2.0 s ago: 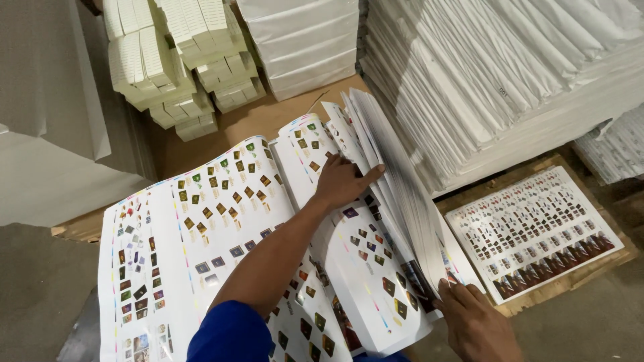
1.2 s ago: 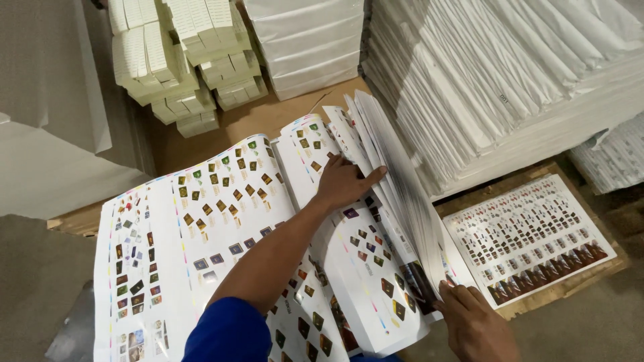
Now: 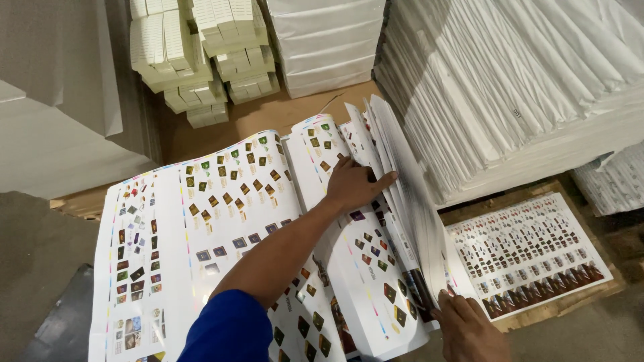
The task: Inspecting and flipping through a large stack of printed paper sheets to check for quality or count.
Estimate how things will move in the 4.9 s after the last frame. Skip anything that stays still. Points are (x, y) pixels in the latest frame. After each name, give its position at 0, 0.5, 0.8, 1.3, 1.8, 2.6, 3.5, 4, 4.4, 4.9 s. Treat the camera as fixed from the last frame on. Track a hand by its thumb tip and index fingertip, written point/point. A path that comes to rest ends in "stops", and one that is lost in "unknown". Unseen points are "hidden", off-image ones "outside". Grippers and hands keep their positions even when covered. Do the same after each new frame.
left hand: (394, 177)/(371, 187) (396, 177)/(369, 193) (395, 177)/(369, 191) (387, 177)/(370, 183) (386, 189)/(364, 151) (387, 211)/(387, 205) (385, 186)/(379, 184) (381, 156)/(380, 192) (394, 172)/(362, 191) (391, 165)/(383, 195)
right hand: (438, 320)/(439, 297) (439, 325)/(435, 309) (438, 322)/(437, 301) (429, 324)/(423, 297) (478, 306)/(476, 302) (477, 289)/(478, 288) (461, 293)/(461, 286) (441, 327)/(438, 296) (437, 346)/(430, 306) (455, 299)/(465, 307)

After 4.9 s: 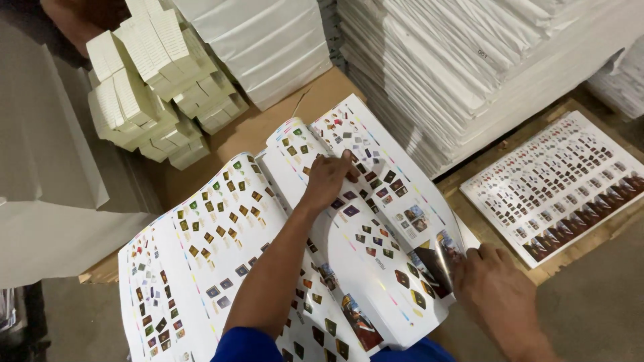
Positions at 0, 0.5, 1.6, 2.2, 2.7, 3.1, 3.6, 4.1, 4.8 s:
left hand: (349, 153)/(356, 183) (346, 150)/(354, 183) (367, 164)/(351, 183) (362, 165)/(347, 186) (362, 166)/(348, 185) (365, 167)/(334, 151) (349, 177)/(354, 178) (351, 154)/(347, 185) (357, 157)/(346, 188)
right hand: (457, 263)/(471, 268) (456, 284)/(453, 283) (452, 292)/(448, 278) (450, 290)/(444, 271) (450, 290)/(447, 279) (450, 293)/(443, 283) (452, 256)/(471, 264) (461, 290)/(445, 285) (456, 290)/(447, 285)

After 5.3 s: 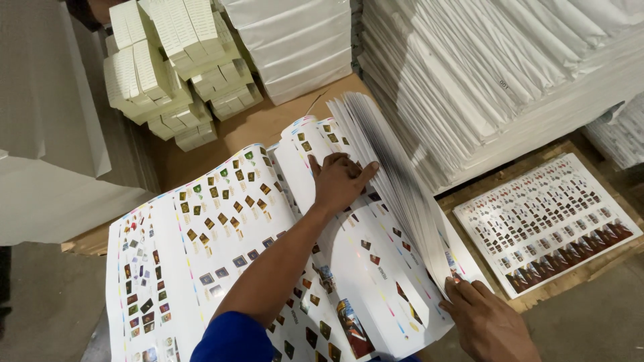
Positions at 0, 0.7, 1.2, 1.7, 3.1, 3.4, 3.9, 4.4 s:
left hand: (377, 166)/(359, 194) (360, 179)/(342, 137) (364, 157)/(363, 190) (377, 166)/(361, 190) (367, 175)/(349, 159) (363, 182)/(373, 175) (363, 155)/(360, 192) (378, 166)/(360, 189)
right hand: (456, 314)/(445, 305) (454, 287)/(462, 279) (449, 313)/(441, 296) (451, 313)/(441, 303) (450, 312)/(437, 304) (447, 284)/(463, 275) (452, 317)/(444, 306) (449, 316)/(441, 287)

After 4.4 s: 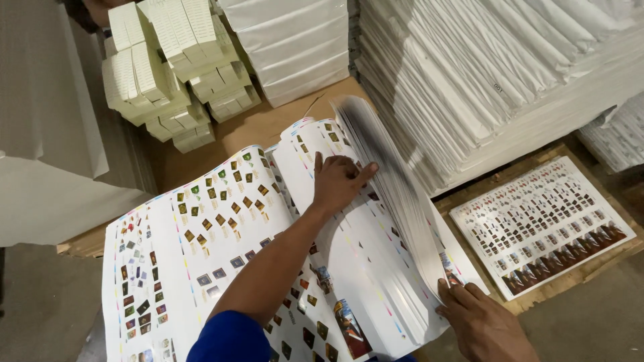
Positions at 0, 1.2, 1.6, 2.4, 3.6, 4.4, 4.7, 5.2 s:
bunch of large printed sheets: (380, 226) (381, 229) (380, 231) (376, 229) (391, 231) (327, 253) (244, 295) (255, 291)
left hand: (375, 168)/(358, 191) (376, 168)/(355, 191) (376, 168)/(355, 191) (360, 174)/(351, 182) (333, 187)/(321, 166) outside/(264, 345) outside/(203, 345) outside/(96, 361)
right hand: (445, 317)/(438, 288) (447, 311)/(441, 285) (447, 311)/(442, 284) (463, 285)/(468, 256) (474, 328)/(458, 284) (331, 344)/(333, 330) outside outside

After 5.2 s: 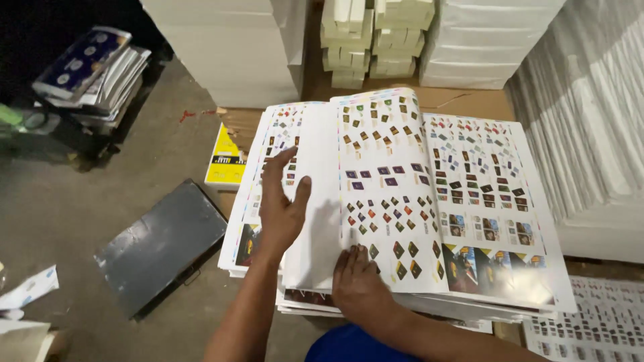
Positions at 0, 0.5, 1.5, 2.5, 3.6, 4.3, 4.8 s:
bunch of large printed sheets: (372, 193) (385, 188) stops
bunch of large printed sheets: (488, 206) (488, 206) (500, 216) (505, 214) (513, 208) (499, 210) (502, 212)
left hand: (311, 183)/(298, 152) (487, 222)/(481, 226) (494, 203)/(482, 199) (490, 199)/(482, 195) (511, 190)/(493, 186) (499, 188)/(487, 195) (507, 178)/(493, 194)
right hand: (346, 272)/(345, 247) (430, 314)/(421, 295) (574, 302)/(587, 302) (580, 302)/(598, 301) (561, 293)/(565, 301) (575, 304)/(582, 315) (562, 294)/(571, 308)

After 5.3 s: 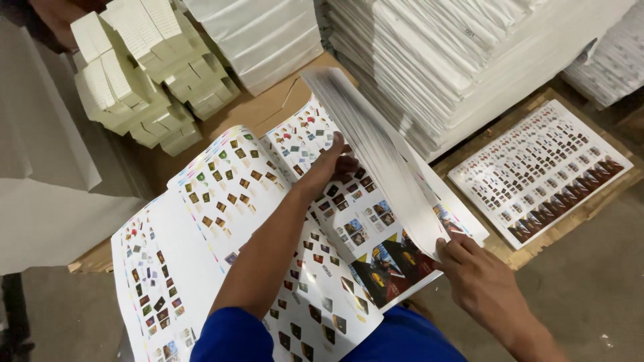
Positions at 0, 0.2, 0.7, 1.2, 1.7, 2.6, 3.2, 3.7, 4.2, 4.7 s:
bunch of large printed sheets: (380, 176) (378, 174) (367, 191) (386, 172) (383, 176) (383, 173) (387, 177) stops
left hand: (335, 135)/(354, 151) (356, 145)/(352, 159) (357, 158)/(354, 167) (335, 123)/(353, 145) (350, 137)/(347, 163) (354, 138)/(347, 164) (352, 150)/(320, 113) (344, 121)/(353, 143) (361, 134)/(354, 148) (362, 136)/(352, 147)
right hand: (441, 268)/(437, 245) (444, 270)/(439, 245) (446, 239)/(459, 246) (446, 265)/(449, 255) (444, 271)/(446, 256) (449, 269)/(444, 258) (437, 258)/(450, 253) (440, 269)/(437, 259) (441, 271)/(440, 261) (445, 271)/(439, 255)

